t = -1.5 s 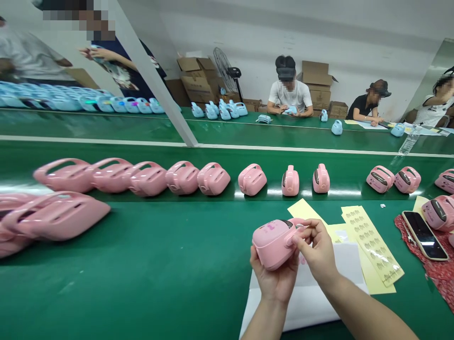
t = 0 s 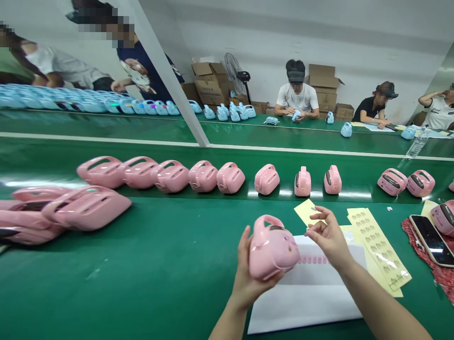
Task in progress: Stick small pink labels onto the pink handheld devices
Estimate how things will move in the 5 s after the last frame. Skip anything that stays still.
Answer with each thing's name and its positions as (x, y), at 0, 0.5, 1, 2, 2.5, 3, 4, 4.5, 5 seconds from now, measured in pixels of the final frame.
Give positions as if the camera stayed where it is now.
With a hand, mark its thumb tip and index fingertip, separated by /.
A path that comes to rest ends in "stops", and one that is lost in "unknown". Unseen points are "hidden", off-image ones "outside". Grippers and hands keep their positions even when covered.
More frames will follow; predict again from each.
pink handheld device: (272, 249) (303, 266) (307, 265) (351, 254) (384, 172) (388, 180) stops
pink handheld device: (333, 180) (333, 180) (333, 180) (333, 180) (333, 180) (342, 179) (254, 263) (261, 265) (268, 263)
left hand: (281, 271)/(251, 230) (300, 292)/(302, 239) (304, 294)/(296, 233) (329, 277)/(314, 233) unknown
right hand: (307, 233)/(312, 210) (308, 259)/(297, 220) (310, 254)/(306, 222) (350, 231)/(349, 216) (377, 174)/(383, 170) (346, 178)/(355, 170) (339, 238)/(332, 227) (336, 241)/(336, 242) (328, 240)/(328, 242)

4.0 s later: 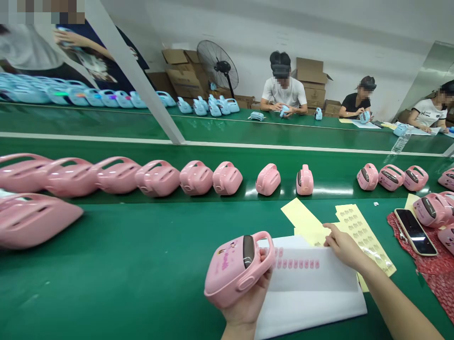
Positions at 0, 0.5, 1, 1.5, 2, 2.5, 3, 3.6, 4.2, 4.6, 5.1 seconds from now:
pink handheld device: (237, 270) (246, 271) (253, 268) (276, 254) (293, 245) (290, 243) (238, 244) (237, 247) (260, 248) (262, 248) (265, 250)
left hand: (224, 262)/(238, 244) (226, 268)/(244, 245) (227, 276)/(246, 246) (260, 253)/(263, 230) (287, 246)/(271, 219) (283, 240)/(270, 221) (210, 249)/(222, 226) (206, 258)/(227, 233) (236, 256)/(257, 230) (242, 257)/(262, 232) (245, 258)/(267, 236)
right hand: (328, 237)/(321, 227) (325, 240)/(325, 241) (317, 240)/(317, 242) (318, 232)/(323, 236) (295, 243)/(304, 244) (301, 235)/(304, 240) (287, 252)/(274, 239) (294, 254)/(282, 233) (276, 244)/(291, 219) (277, 244)/(294, 221) (282, 244)/(292, 223)

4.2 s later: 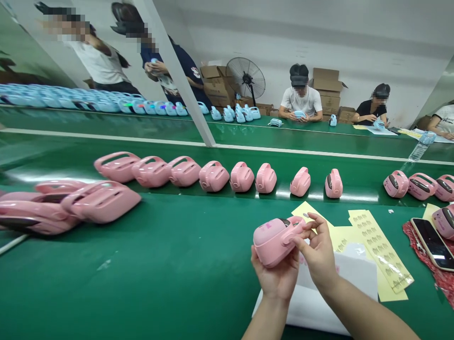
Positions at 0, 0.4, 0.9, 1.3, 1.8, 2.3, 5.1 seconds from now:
pink handheld device: (277, 241) (280, 242) (283, 243) (262, 245) (273, 246) (305, 261) (390, 182)
left hand: (258, 245)/(275, 225) (263, 246)/(280, 226) (266, 247)/(285, 229) (246, 254)/(262, 229) (281, 262)/(257, 230) (298, 291)/(295, 243) unknown
right hand: (294, 236)/(308, 215) (295, 236)/(310, 218) (299, 238)/(309, 219) (308, 241)/(309, 217) (311, 231)/(319, 212) (312, 251)/(310, 218) (333, 228)/(331, 219)

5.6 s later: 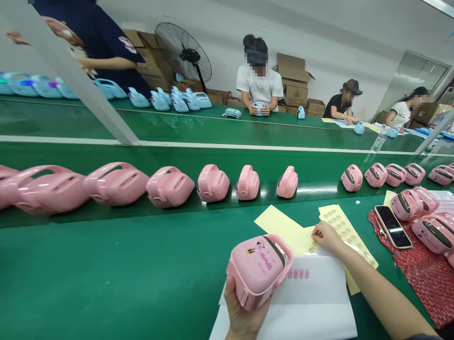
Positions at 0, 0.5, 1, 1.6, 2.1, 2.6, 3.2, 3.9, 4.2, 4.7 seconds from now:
pink handheld device: (258, 269) (260, 265) (277, 252) (274, 253) (273, 253) (183, 277) (221, 270) (233, 269) (233, 269) (234, 274)
left hand: (234, 274)/(241, 251) (230, 269)/(249, 245) (268, 250)/(261, 225) (266, 251)/(256, 228) (276, 249)/(255, 228) (134, 291)/(179, 249) (190, 293)/(224, 246) (206, 285)/(240, 252) (207, 287)/(239, 254) (208, 290)/(249, 241)
right hand: (315, 237)/(314, 240) (315, 230)/(321, 235) (285, 242)/(292, 246) (280, 242)/(288, 246) (279, 240)/(286, 245) (262, 273)/(250, 250) (258, 248)/(278, 221) (258, 251)/(277, 215) (256, 251)/(277, 218) (258, 253)/(274, 220)

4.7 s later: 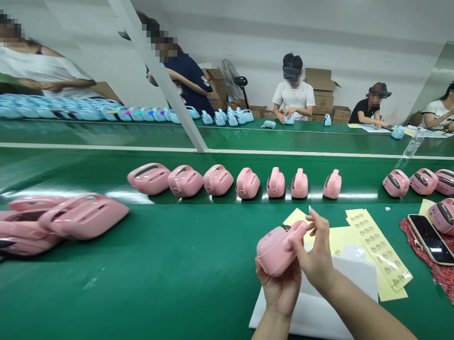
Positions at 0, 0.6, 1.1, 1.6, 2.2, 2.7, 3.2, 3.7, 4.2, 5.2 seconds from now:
pink handheld device: (279, 249) (232, 254) (255, 252) (297, 262) (303, 263) (318, 270) (370, 210) (377, 179) (384, 183) (384, 183)
pink handheld device: (332, 184) (332, 184) (332, 184) (332, 184) (332, 184) (332, 184) (332, 184) (332, 184) (349, 177) (291, 255)
left hand: (260, 260)/(287, 228) (205, 272)/(234, 233) (268, 272)/(243, 236) (300, 287)/(297, 244) (306, 282)/(300, 243) (314, 303)/(312, 255) (323, 282)/(327, 250) unknown
right hand: (296, 238)/(308, 211) (292, 248)/(289, 225) (300, 235)/(306, 215) (305, 252)/(304, 212) (308, 253)/(311, 222) (309, 242)/(317, 202) (375, 208)/(387, 192) (380, 181)/(393, 176) (343, 184)/(350, 171) (335, 249)/(336, 249)

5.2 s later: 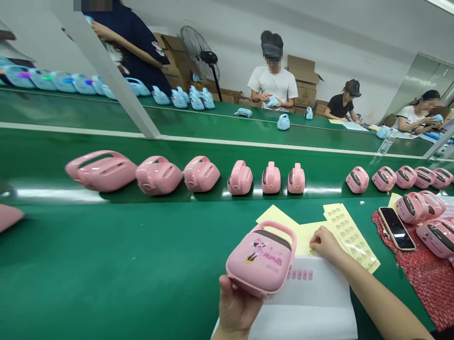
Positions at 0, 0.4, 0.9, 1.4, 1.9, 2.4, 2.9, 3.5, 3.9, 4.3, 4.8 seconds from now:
pink handheld device: (261, 260) (272, 245) (286, 243) (285, 241) (270, 239) (266, 243) (284, 238) (314, 211) (313, 216) stops
left hand: (217, 275)/(241, 250) (249, 233)/(264, 223) (273, 229)/(268, 220) (272, 228)/(267, 220) (251, 228)/(264, 224) (247, 236)/(259, 229) (287, 258)/(267, 224) (267, 314)/(291, 268) (281, 305)/(295, 249) (286, 281)/(290, 252) (283, 267)/(281, 260)
right hand: (311, 246)/(312, 247) (314, 237)/(321, 240) (286, 240)/(292, 239) (283, 237)/(287, 237) (288, 231)/(294, 208) (283, 243)/(290, 215) (295, 215)/(292, 217) (324, 208)/(330, 194) (313, 255)/(315, 222) (309, 274)/(295, 241) (305, 268)/(297, 236)

